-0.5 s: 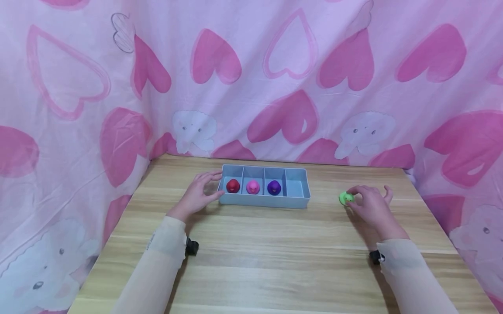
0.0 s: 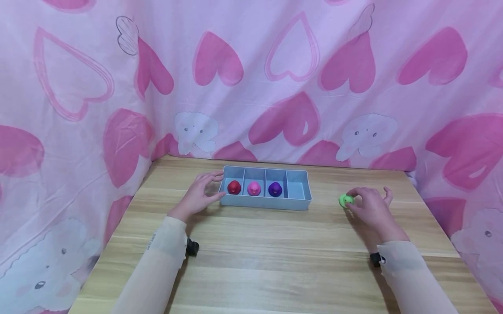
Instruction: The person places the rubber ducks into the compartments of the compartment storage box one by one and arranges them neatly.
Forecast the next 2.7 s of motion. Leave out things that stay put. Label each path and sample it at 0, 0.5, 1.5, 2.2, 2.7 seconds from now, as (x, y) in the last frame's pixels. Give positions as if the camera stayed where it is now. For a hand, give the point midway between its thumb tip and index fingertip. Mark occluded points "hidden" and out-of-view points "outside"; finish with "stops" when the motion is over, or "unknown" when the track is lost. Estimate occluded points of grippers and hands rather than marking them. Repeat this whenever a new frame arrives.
green rubber duck: (346, 201) (337, 195) (307, 178) (297, 186) (296, 189)
right hand: (350, 200) (342, 196) (311, 179) (296, 188) (295, 191)

